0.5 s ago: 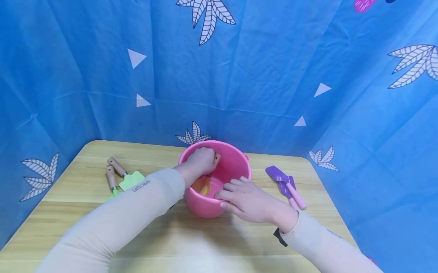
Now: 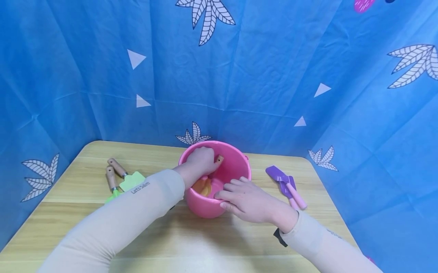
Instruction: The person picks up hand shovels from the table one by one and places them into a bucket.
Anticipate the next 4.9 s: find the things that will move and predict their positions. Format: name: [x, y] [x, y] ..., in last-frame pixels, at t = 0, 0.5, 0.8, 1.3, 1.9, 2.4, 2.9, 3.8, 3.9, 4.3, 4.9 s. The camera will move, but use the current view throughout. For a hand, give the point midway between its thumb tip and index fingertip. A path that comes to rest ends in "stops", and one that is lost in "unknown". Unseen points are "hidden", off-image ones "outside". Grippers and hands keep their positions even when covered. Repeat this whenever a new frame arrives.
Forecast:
left hand: [217, 164] [214, 162] [214, 156] [213, 156] [201, 151] [182, 139] [156, 132] [125, 139] [123, 140] [115, 146] [108, 156]

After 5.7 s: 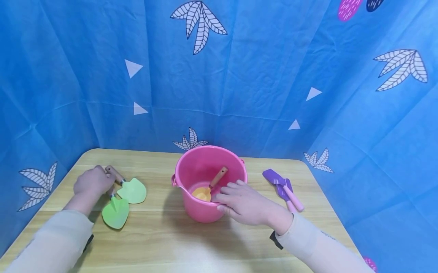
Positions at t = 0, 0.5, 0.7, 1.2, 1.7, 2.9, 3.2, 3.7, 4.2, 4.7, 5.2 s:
green pointed hand shovel with wooden handle: [113, 198] [114, 197] [114, 197] [115, 197] [114, 197] [110, 195] [113, 194] [116, 195] [119, 194] [119, 194] [122, 192]
left hand: [105, 183] [105, 185] [105, 185] [105, 185] [104, 187] [96, 178] [99, 176] [103, 174] [107, 173] [109, 173] [112, 173]

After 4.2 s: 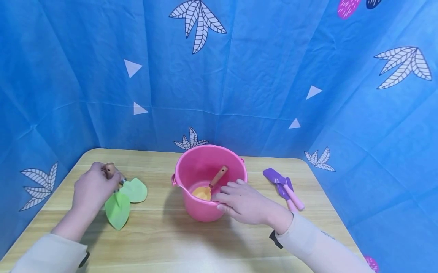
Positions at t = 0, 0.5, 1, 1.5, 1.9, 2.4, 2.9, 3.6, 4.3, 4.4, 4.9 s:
green pointed hand shovel with wooden handle: [116, 193] [118, 191] [120, 189] [124, 184] [128, 178] [129, 168] [134, 155] [144, 145] [157, 140] [159, 141] [172, 140]
left hand: [107, 172] [109, 173] [111, 173] [114, 171] [117, 165] [118, 152] [121, 139] [131, 129] [144, 124] [146, 124] [160, 124]

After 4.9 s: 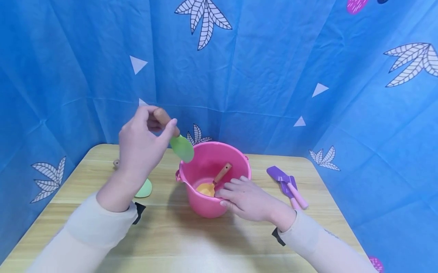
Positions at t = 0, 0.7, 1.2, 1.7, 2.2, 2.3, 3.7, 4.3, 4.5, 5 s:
green pointed hand shovel with wooden handle: [176, 136] [192, 149] [196, 159] [200, 168] [201, 174] [201, 174] [205, 181] [206, 182] [207, 181] [209, 181]
left hand: [165, 119] [185, 133] [191, 144] [197, 156] [200, 162] [201, 163] [207, 171] [211, 170] [212, 171] [215, 169]

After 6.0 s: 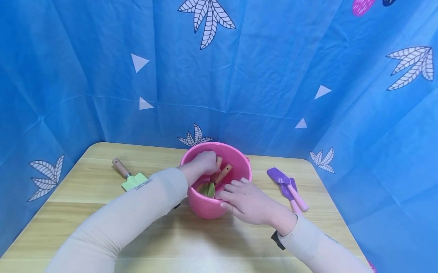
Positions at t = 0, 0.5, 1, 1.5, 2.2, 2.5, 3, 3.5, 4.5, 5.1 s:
left hand: [217, 171] [216, 170] [215, 167] [215, 166] [204, 158] [193, 155] [174, 149] [153, 148] [122, 149] [118, 156]

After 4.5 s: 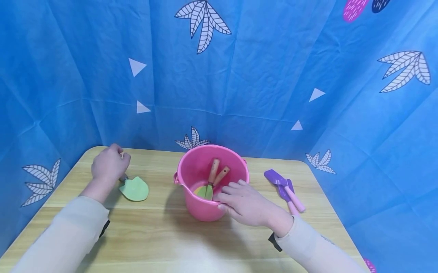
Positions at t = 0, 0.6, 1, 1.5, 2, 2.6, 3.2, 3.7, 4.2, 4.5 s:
left hand: [119, 153] [115, 160] [116, 164] [111, 164] [111, 167] [115, 168] [116, 169] [120, 164] [123, 161] [126, 157]

